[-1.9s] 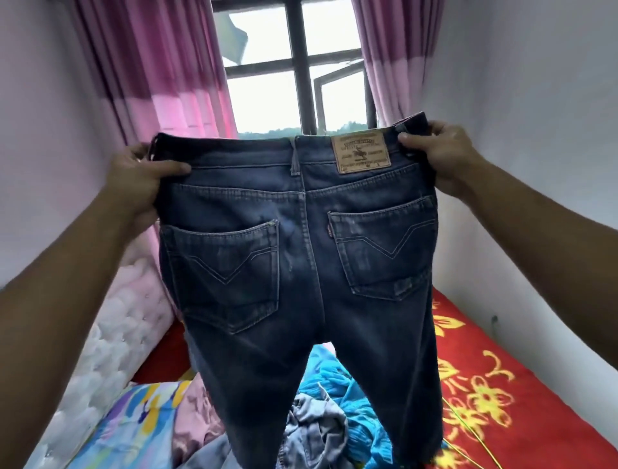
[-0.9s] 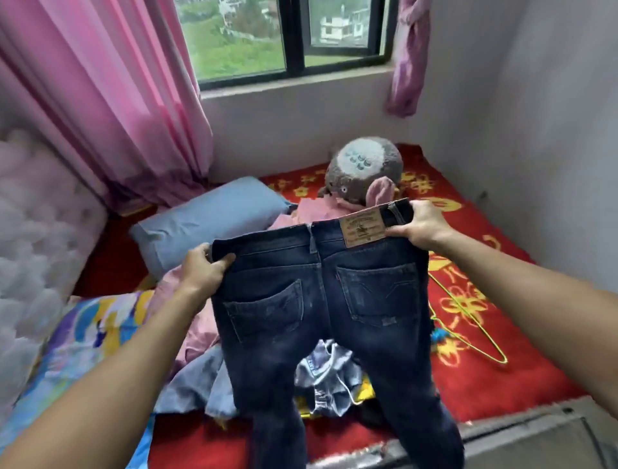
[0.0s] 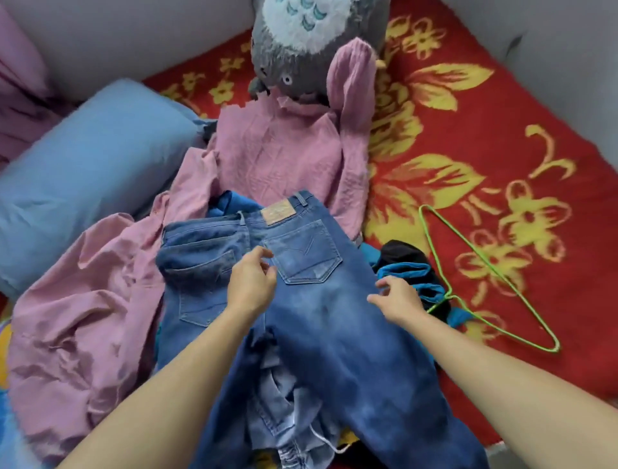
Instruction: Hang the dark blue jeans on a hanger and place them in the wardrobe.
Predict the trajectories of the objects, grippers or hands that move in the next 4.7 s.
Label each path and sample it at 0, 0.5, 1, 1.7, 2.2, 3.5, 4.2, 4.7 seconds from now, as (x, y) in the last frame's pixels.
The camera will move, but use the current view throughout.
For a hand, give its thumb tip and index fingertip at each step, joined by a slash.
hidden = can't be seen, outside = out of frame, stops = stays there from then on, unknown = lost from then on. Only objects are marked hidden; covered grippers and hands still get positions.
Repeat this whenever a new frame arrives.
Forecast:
dark blue jeans: (299, 314) (326, 320) (235, 354) (196, 393) (191, 403) (206, 365) (222, 363) (194, 369)
lime green hanger: (481, 280) (481, 280) (481, 280) (481, 280) (481, 280) (450, 226) (276, 239) (191, 232)
left hand: (268, 268)/(271, 257) (349, 262)/(358, 257) (234, 286)/(243, 278) (175, 435)/(169, 404) outside/(170, 455) (273, 338)/(249, 323) (182, 270)/(164, 272) (178, 288)/(175, 275)
right hand: (366, 298)/(375, 289) (379, 355)/(392, 355) (370, 443)/(388, 434) outside (216, 464)/(227, 465) (440, 248)/(458, 242) (255, 266)/(256, 260) (171, 261)/(171, 251)

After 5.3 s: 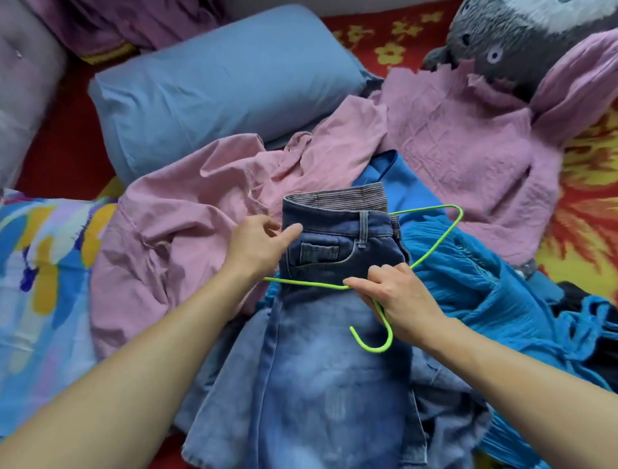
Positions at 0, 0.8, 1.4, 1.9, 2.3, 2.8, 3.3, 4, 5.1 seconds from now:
dark blue jeans: (330, 358) (310, 357) (286, 375) outside hidden hidden hidden hidden hidden
lime green hanger: (367, 271) (333, 276) (256, 454) hidden hidden hidden hidden hidden hidden
left hand: (303, 227)/(285, 239) (281, 202)/(286, 165) (183, 254)/(176, 243) outside unknown
right hand: (360, 286)/(347, 282) (335, 289)/(318, 278) (281, 461)/(258, 448) unknown

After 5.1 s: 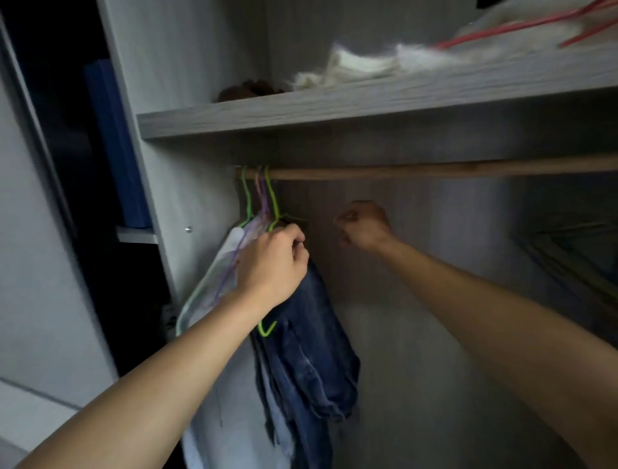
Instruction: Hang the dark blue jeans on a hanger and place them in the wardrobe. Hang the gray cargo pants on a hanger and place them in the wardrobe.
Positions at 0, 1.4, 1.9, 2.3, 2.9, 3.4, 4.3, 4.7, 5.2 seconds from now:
left hand: (300, 241)/(303, 238) (472, 347)/(472, 350) outside unknown
right hand: (335, 220)/(336, 224) outside unknown

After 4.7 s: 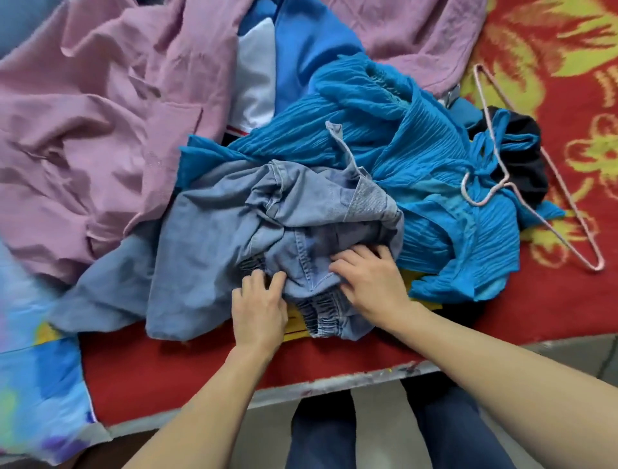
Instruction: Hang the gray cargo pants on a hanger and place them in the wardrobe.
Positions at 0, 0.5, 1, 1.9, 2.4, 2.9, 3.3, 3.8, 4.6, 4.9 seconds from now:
gray cargo pants: (270, 247) (312, 210) (283, 239) hidden hidden hidden hidden (388, 194) (408, 202) (333, 224)
left hand: (275, 306)/(277, 280) (267, 203)/(249, 185) (333, 301)/(331, 256) unknown
right hand: (340, 282)/(334, 273) (471, 106)/(462, 120) (377, 173)/(361, 133) unknown

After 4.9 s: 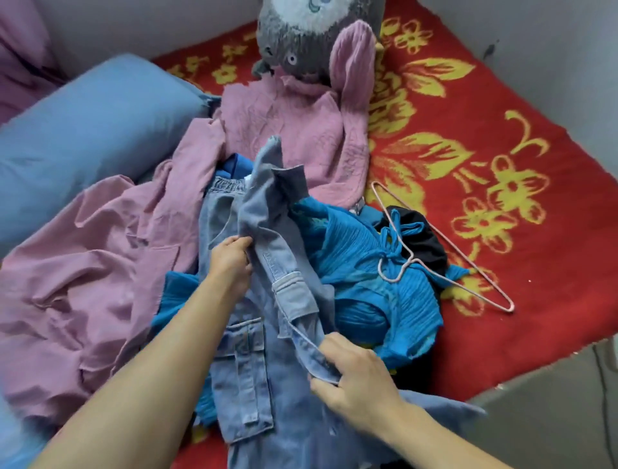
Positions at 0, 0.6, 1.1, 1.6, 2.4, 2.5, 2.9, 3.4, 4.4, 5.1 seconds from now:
gray cargo pants: (275, 319) (253, 345) (258, 383) (248, 375) (269, 331) (273, 306) (273, 306) (273, 306) (264, 279) (246, 303)
pale pink hanger: (433, 250) (433, 250) (433, 250) (433, 250) (433, 250) (433, 250) (433, 250) (425, 243) (329, 158) (250, 236)
left hand: (251, 241)/(253, 242) (247, 414)/(223, 401) outside/(211, 452) (205, 384)/(193, 376) (234, 356)/(222, 323) (259, 336)/(251, 306) (332, 275)/(314, 261) (333, 275)/(312, 262) (239, 213)/(237, 199) (154, 248)/(157, 245)
right hand: (310, 379)/(328, 367) outside/(368, 424) outside (293, 315)/(296, 335) (347, 300)/(347, 300) (366, 285)/(363, 290) (444, 236)/(449, 229) (409, 269)/(405, 244) (334, 145)/(330, 153) (254, 239)/(248, 239)

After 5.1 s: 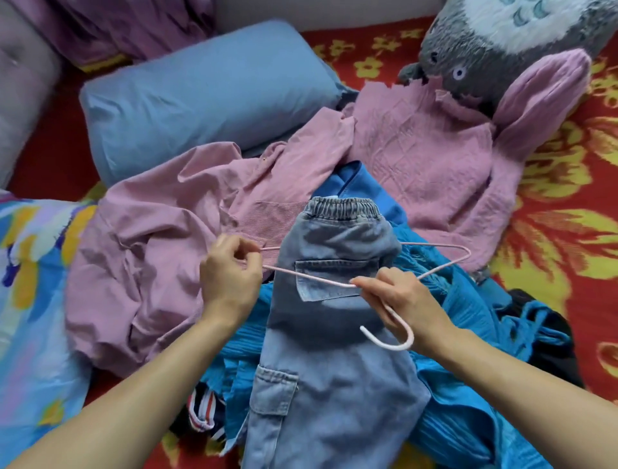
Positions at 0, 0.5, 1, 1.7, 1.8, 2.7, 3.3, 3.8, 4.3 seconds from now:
gray cargo pants: (328, 358) (329, 372) (319, 406) (291, 369) (294, 378) hidden hidden hidden hidden
pale pink hanger: (357, 276) (380, 336) (373, 372) (313, 443) (311, 442) hidden hidden hidden hidden
left hand: (252, 250)/(257, 249) (334, 265)/(316, 248) (317, 318)/(309, 297) (272, 206)/(252, 178) (259, 228)/(235, 200) unknown
right hand: (364, 286)/(354, 278) (367, 348)/(354, 342) (360, 391)/(344, 384) outside outside unknown

